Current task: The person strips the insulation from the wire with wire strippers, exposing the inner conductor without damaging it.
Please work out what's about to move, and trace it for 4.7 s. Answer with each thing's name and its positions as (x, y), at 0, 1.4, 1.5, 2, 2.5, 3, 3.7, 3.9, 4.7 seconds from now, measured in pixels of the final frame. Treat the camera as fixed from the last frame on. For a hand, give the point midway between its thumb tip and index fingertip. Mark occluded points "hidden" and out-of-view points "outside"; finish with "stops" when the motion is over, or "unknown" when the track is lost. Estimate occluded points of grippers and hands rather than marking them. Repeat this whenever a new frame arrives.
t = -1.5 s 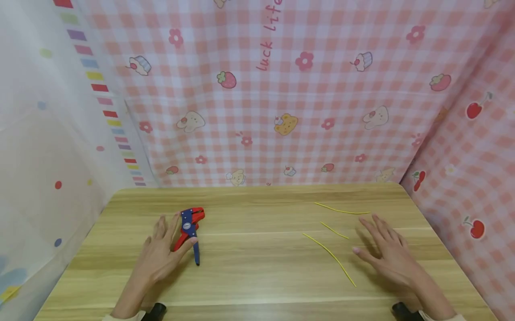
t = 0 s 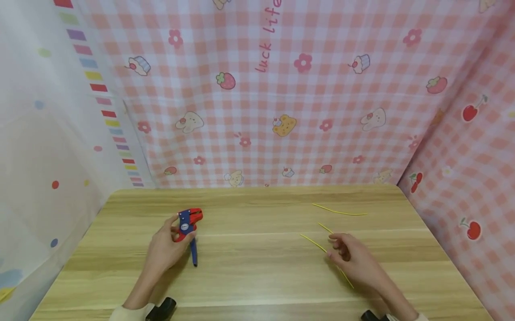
red and blue wire stripper: (187, 231) (188, 230) (189, 231) (193, 231) (199, 233) (208, 231) (222, 236) (225, 238) (241, 242)
long yellow wire: (328, 253) (325, 250) (325, 250) (327, 248) (322, 242) (317, 239) (311, 235) (308, 233) (303, 228)
left hand: (188, 221) (193, 238) (194, 238) (199, 236) (209, 234) (219, 227) (236, 237) (238, 239) (255, 245)
right hand: (323, 241) (322, 248) (322, 248) (322, 244) (317, 239) (313, 237) (306, 233) (304, 231) (299, 227)

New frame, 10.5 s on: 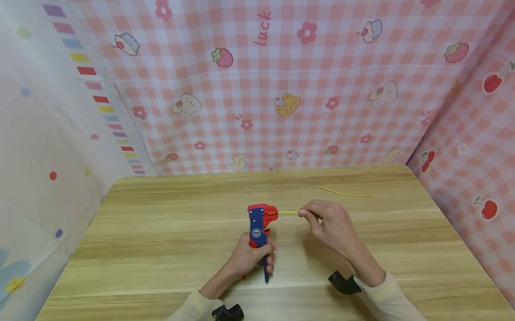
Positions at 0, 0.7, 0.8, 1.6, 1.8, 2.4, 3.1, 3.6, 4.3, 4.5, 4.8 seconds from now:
long yellow wire: (299, 212) (301, 209) (303, 208) (314, 208) (322, 212) (332, 227) (337, 231) stops
short yellow wire: (343, 218) (343, 218) (343, 218) (343, 218) (343, 218) (343, 218) (343, 218) (343, 218) (330, 219) (330, 227) (328, 211)
left hand: (273, 243) (267, 240) (269, 239) (268, 236) stops
right hand: (296, 212) (298, 210) (300, 208) (310, 207) (316, 211) (325, 223) (333, 214) (333, 214) stops

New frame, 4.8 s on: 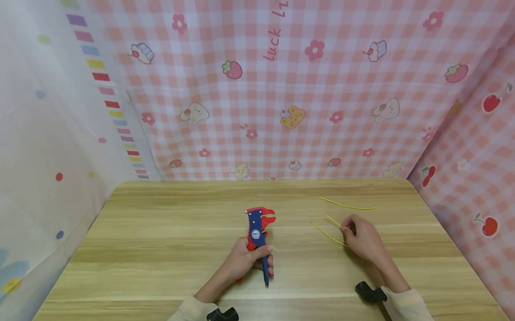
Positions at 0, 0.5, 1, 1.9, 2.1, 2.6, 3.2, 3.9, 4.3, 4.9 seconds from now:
red and blue wire stripper: (257, 238) (256, 239) (257, 239) (256, 239) (256, 240) (259, 241) (261, 244) stops
short yellow wire: (340, 226) (334, 225) (327, 221) (308, 220) (303, 219) (301, 221) (292, 223) stops
left hand: (271, 242) (271, 242) (271, 244) (271, 243) (271, 244) (273, 246) (275, 249) (276, 254) (275, 256) (272, 257)
right hand: (338, 224) (332, 221) (324, 221) (307, 221) (304, 220) (301, 221) (297, 224) stops

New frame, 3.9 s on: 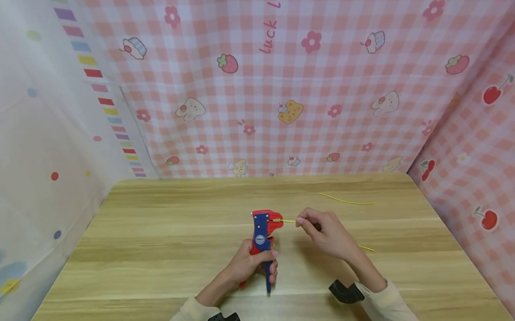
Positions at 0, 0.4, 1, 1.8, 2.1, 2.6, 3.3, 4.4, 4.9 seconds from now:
red and blue wire stripper: (261, 243) (260, 244) (259, 243) (261, 245) (262, 245) (257, 241) (250, 235) (247, 233) (242, 233)
short yellow wire: (290, 221) (290, 221) (289, 221) (291, 222) (292, 223) (291, 222) (297, 216) (324, 216) (334, 218)
left hand: (275, 251) (273, 252) (271, 254) (275, 253) (275, 254) (267, 252) (265, 241) (262, 240) (258, 239)
right hand: (295, 221) (295, 221) (294, 221) (295, 221) (295, 222) (294, 222) (298, 217) (324, 215) (336, 217)

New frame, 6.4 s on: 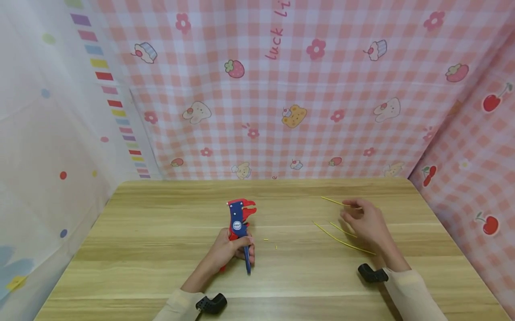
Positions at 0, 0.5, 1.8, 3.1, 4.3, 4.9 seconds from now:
red and blue wire stripper: (238, 230) (238, 230) (238, 229) (238, 229) (241, 231) (249, 236)
curved yellow wire: (349, 206) (349, 205) (341, 210) (336, 211) (320, 218) (316, 219)
left hand: (252, 235) (252, 236) (252, 235) (252, 235) (256, 236) (263, 242)
right hand: (338, 206) (337, 202) (336, 208) (332, 210) (316, 217) (311, 218)

